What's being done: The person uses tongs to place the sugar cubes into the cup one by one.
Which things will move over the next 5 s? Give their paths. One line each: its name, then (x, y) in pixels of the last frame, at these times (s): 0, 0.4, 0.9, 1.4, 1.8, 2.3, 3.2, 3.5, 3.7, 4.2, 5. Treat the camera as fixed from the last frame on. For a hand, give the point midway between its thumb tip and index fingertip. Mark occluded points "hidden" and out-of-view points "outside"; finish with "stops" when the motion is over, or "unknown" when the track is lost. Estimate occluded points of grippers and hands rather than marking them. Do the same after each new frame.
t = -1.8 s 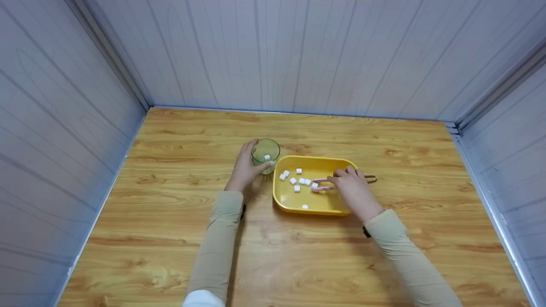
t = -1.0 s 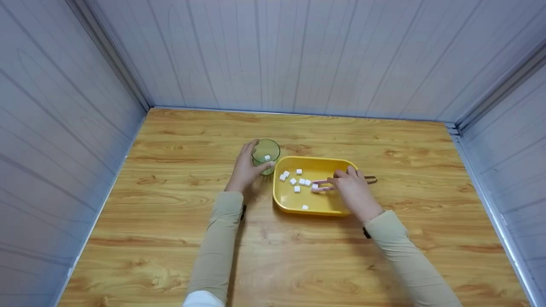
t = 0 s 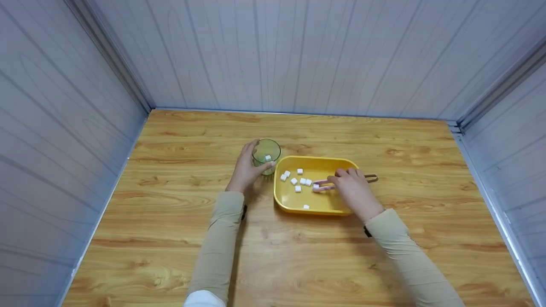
pink-tipped tongs: (335, 182) (336, 181) (335, 181) (335, 181) (336, 181) (336, 178) (332, 169) (329, 165) (328, 162) (323, 159) (315, 151)
white sugar cube: (316, 186) (316, 186) (315, 186) (317, 186) (317, 186) (317, 183) (312, 173) (310, 169) (308, 167) (302, 163) (295, 156)
right hand: (333, 181) (332, 181) (332, 183) (332, 184) (332, 182) (332, 180) (329, 169) (327, 166) (325, 164) (319, 159) (311, 153)

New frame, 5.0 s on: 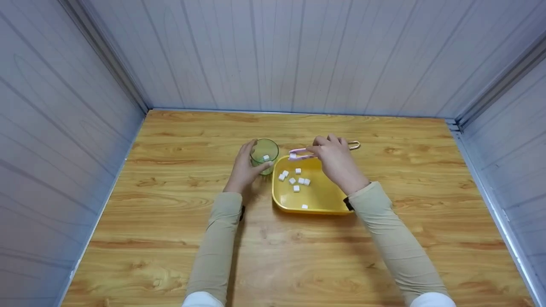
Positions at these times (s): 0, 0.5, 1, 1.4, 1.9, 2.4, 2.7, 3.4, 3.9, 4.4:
pink-tipped tongs: (313, 151) (306, 150) (301, 148) (295, 148) (293, 149) stops
white sugar cube: (293, 156) (286, 154) (280, 152) (275, 152) (273, 154) (270, 155) (269, 155) (269, 155) (269, 158) (263, 161)
right hand: (309, 153) (303, 151) (297, 149) (292, 149) (289, 151) stops

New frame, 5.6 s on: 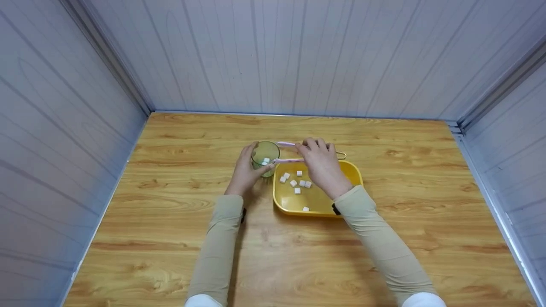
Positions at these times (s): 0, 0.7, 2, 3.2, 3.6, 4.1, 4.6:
pink-tipped tongs: (299, 153) (310, 156) (323, 168) (327, 176) (328, 177) stops
right hand: (297, 152) (307, 156) (320, 168) (323, 176) (324, 178) (323, 181) (323, 182)

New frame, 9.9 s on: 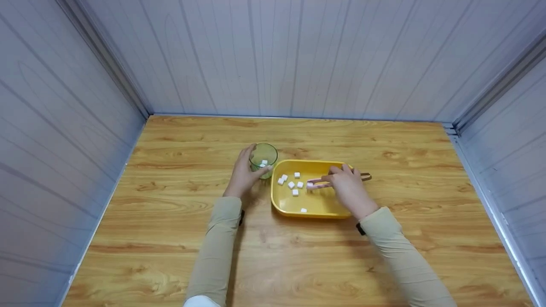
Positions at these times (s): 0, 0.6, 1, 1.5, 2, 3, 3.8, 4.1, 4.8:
pink-tipped tongs: (329, 181) (329, 177) (327, 172) (324, 169) (321, 167) (309, 157) (296, 153) (291, 153) (287, 154)
white sugar cube: (310, 185) (309, 181) (307, 177) (303, 173) (300, 171) (288, 161) (276, 159) (272, 159) (267, 159)
right hand: (325, 183) (325, 178) (323, 174) (320, 171) (316, 168) (304, 158) (293, 155) (288, 155) (284, 155)

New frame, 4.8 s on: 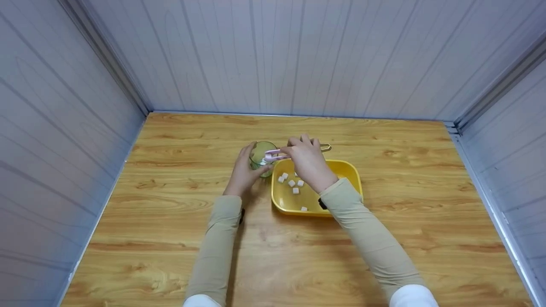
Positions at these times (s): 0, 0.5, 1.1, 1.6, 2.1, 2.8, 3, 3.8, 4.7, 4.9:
pink-tipped tongs: (288, 153) (288, 153) (288, 153) (288, 154) (288, 154) (292, 153) (294, 153) (308, 159) (315, 170) (316, 172)
right hand: (285, 153) (284, 154) (285, 156) (285, 155) (286, 155) (289, 155) (291, 154) (305, 157) (311, 171) (313, 173)

